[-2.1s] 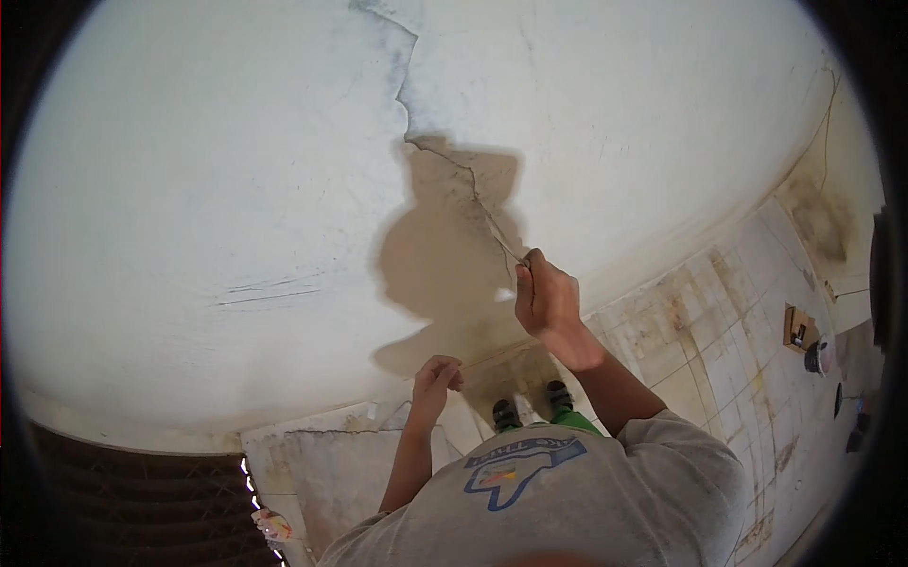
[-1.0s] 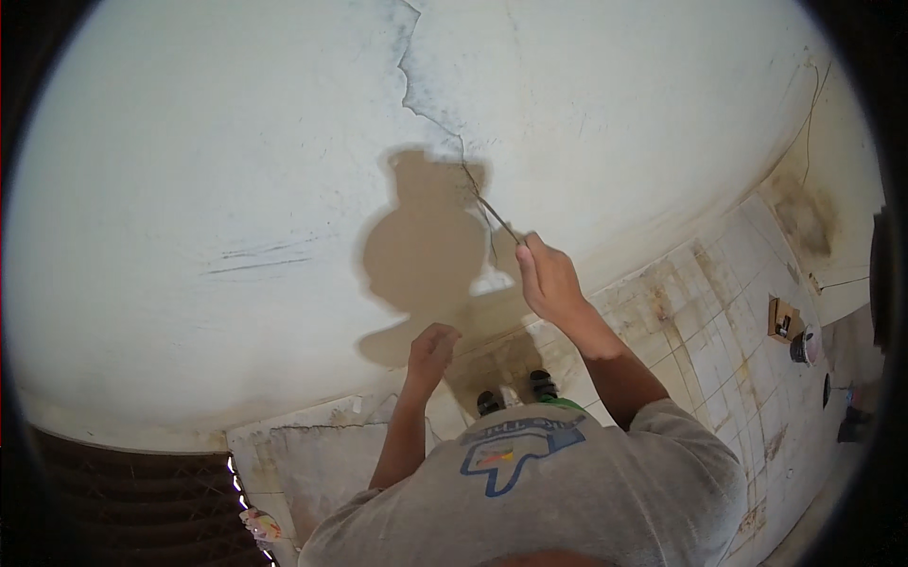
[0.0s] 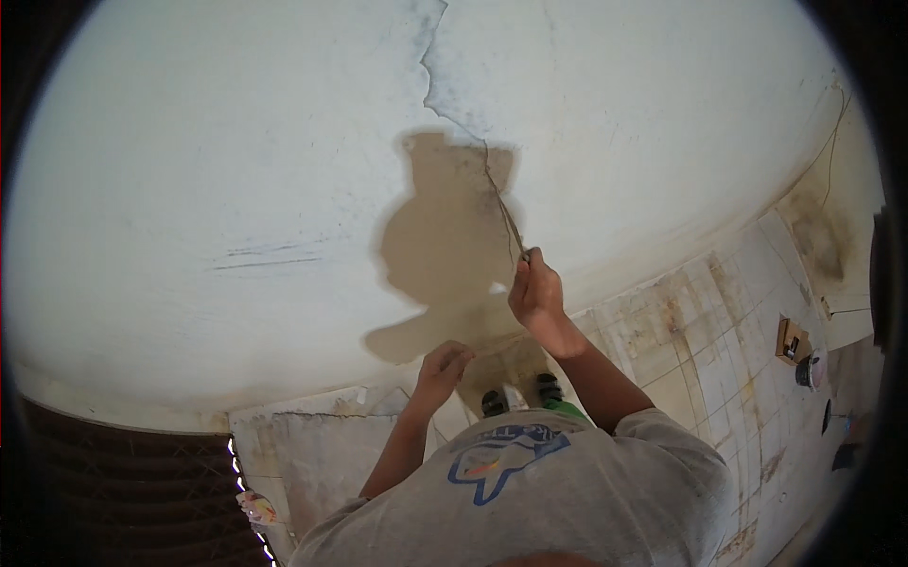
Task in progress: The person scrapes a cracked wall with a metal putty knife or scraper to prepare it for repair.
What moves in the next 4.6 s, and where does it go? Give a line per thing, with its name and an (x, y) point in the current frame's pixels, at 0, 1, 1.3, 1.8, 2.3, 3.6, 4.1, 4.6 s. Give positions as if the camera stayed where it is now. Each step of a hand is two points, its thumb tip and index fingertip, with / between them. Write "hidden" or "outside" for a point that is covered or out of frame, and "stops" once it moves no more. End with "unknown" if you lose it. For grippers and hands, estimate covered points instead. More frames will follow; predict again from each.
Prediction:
metal putty knife with wooden handle: (519, 244) (519, 277) (527, 272) (531, 367) (540, 370) (558, 261) (560, 280) (562, 298)
left hand: (467, 352)/(471, 355) (450, 363)/(453, 356) (425, 382)/(419, 353) (438, 397)/(432, 379) (520, 373)/(520, 366) (437, 364)/(442, 380) (462, 350)/(462, 367) (443, 368)/(451, 380)
right hand: (519, 260)/(523, 263) (520, 284)/(525, 287) (522, 287)/(525, 288) (524, 382)/(530, 376) (558, 365)/(562, 364) (560, 316)/(567, 304) (501, 330)/(518, 319) (568, 345)/(576, 338)

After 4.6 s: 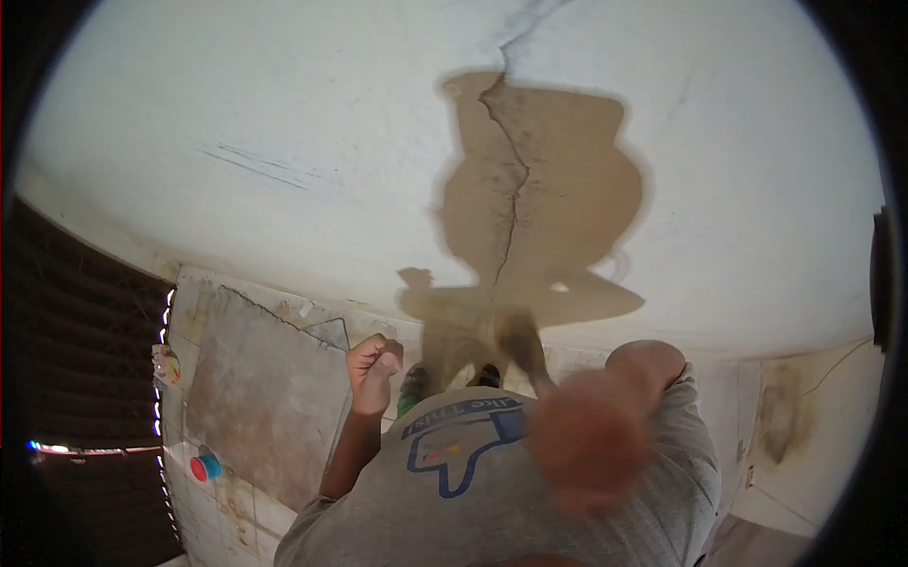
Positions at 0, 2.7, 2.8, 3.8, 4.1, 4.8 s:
metal putty knife with wooden handle: (536, 371) hidden hidden hidden (490, 396) (547, 409)
left hand: (389, 353)/(391, 365) (410, 355)/(395, 378) (409, 356)/(394, 379) (446, 364)/(453, 374) (443, 413)/(443, 414) (551, 424)/(550, 421)
right hand: (514, 421)/(526, 414) (510, 326)/(510, 322) (513, 326)/(513, 324) (503, 371)/(496, 336) (498, 398)/(506, 395) (540, 443)/(550, 413)

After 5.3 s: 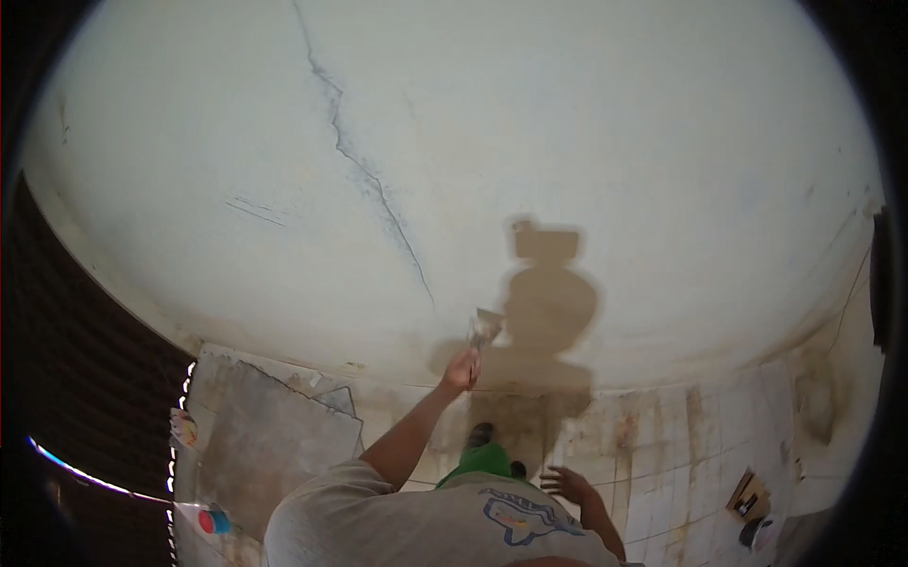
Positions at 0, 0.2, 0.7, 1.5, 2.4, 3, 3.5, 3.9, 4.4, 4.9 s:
metal putty knife with wooden handle: (478, 340) (505, 204) (479, 367) (489, 281) (499, 319) (480, 196) (510, 384) (533, 333) (567, 189) (510, 404)
left hand: (480, 346)/(483, 361) (486, 206)/(499, 232) (475, 350)/(479, 365) (484, 287)/(494, 310) (501, 312)/(518, 331) (454, 344)/(465, 347) (448, 336)/(458, 344) (459, 337)/(468, 348) (475, 359)/(479, 367) (494, 368)/(495, 371)
right hand: (559, 473)/(548, 472) (589, 493)/(584, 495) (572, 468)/(571, 467) (567, 427)/(564, 425) (500, 359)/(495, 347) (472, 233)/(474, 234) (501, 394)/(509, 396) (525, 345)/(527, 345) (526, 222)/(527, 211) (519, 417)/(520, 416)

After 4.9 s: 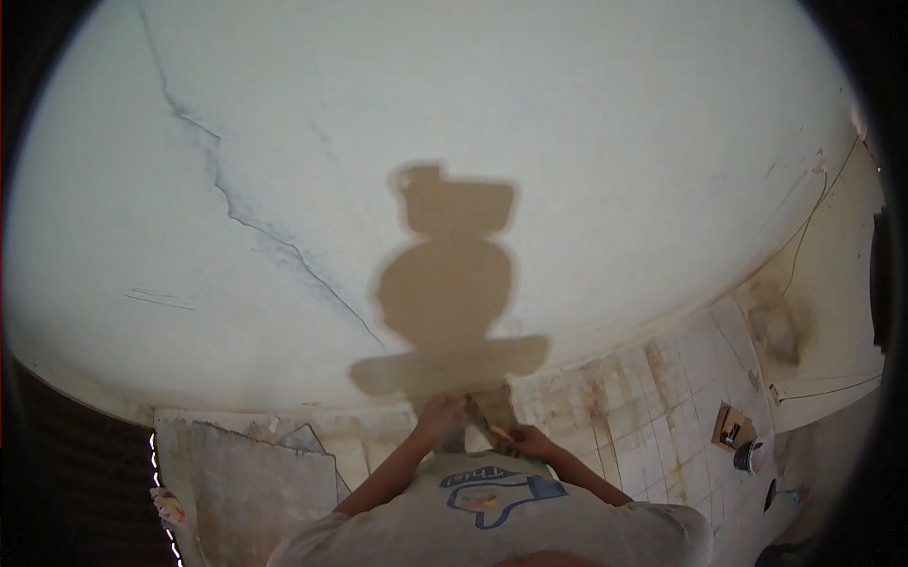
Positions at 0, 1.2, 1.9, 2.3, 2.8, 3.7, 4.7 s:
metal putty knife with wooden handle: (487, 428) (506, 391) (579, 84) (539, 298) (564, 299) (520, 332) (562, 396)
left hand: (462, 402)/(463, 403) (478, 404)/(478, 404) (507, 399)/(505, 396) (491, 396)/(493, 397) (481, 387)/(483, 392) (506, 342)/(510, 334) (547, 411)/(544, 405)
right hand: (500, 439)/(500, 436) (525, 410)/(526, 417) (573, 180)/(546, 189) (547, 335)/(544, 348) (572, 323)/(560, 330) (537, 358)/(529, 367) (562, 413)/(561, 410)

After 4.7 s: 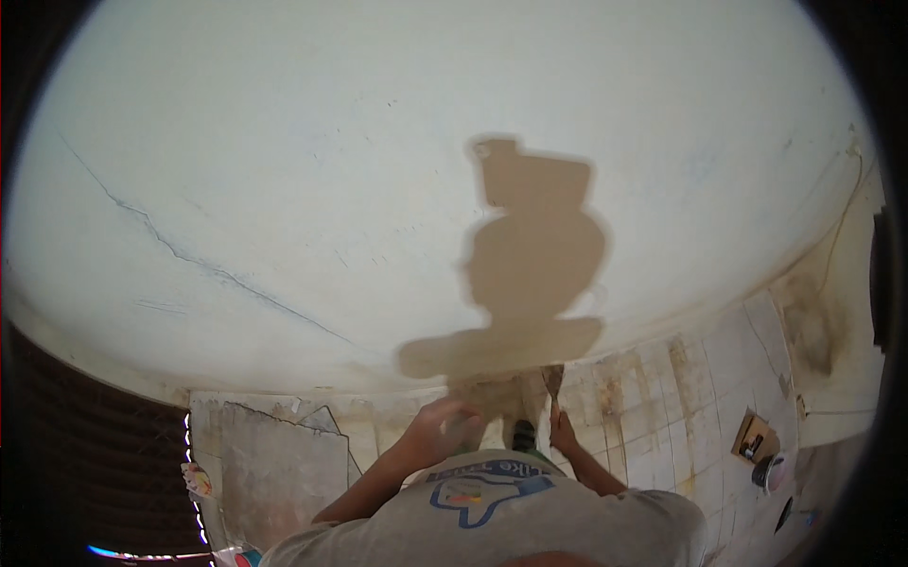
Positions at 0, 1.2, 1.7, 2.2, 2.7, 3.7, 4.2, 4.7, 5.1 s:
metal putty knife with wooden handle: (553, 397) (553, 440) (576, 244) (572, 273) (580, 378) (583, 397) (554, 444) (518, 480) (569, 415)
left hand: (477, 424)/(478, 417) (484, 392)/(498, 399) (466, 402)/(518, 406) (473, 387)/(491, 401) (503, 363)/(517, 373) (455, 475)/(466, 480) (496, 517)/(507, 514) (540, 489)/(543, 478) (579, 417)/(575, 411)
right hand: (550, 414)/(552, 410) (553, 444)/(562, 450) (581, 267)/(571, 268) (579, 302)/(566, 314) (578, 392)/(566, 400) (581, 406)/(580, 416) (556, 470)/(555, 470) (547, 495)/(543, 483) (625, 440)/(620, 429)

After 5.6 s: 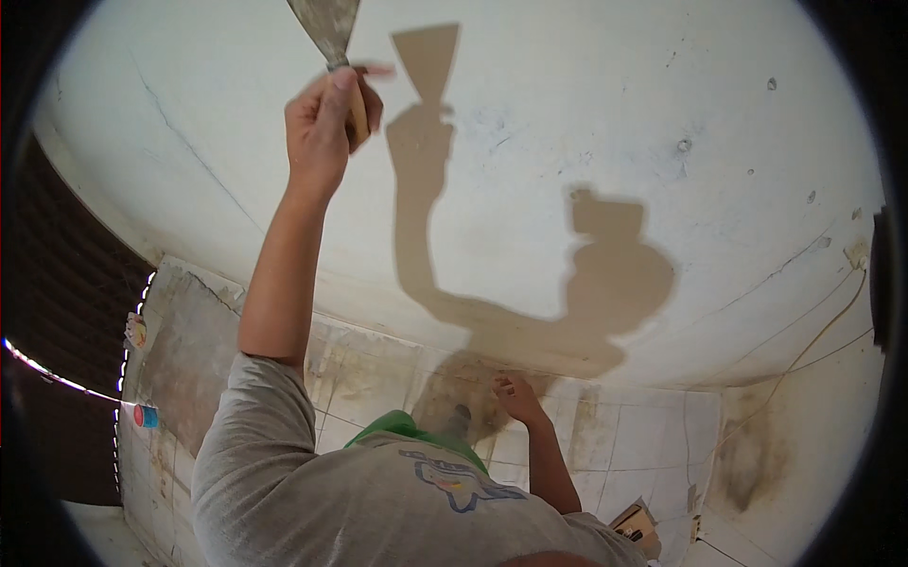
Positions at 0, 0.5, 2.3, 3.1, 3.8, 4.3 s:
metal putty knife with wooden handle: (336, 54) (443, 361) hidden (524, 112) (495, 313) (543, 168)
left hand: (352, 79)/(385, 85) (440, 389)/(442, 386) (355, 325)/(364, 333) (407, 370)/(413, 365) (380, 355)/(385, 361) (405, 375)/(413, 383)
right hand: (493, 388)/(497, 381) (479, 407)/(485, 397) (457, 352)/(467, 351) (503, 168)/(484, 172) (486, 332)/(475, 338) (538, 232)/(511, 236)

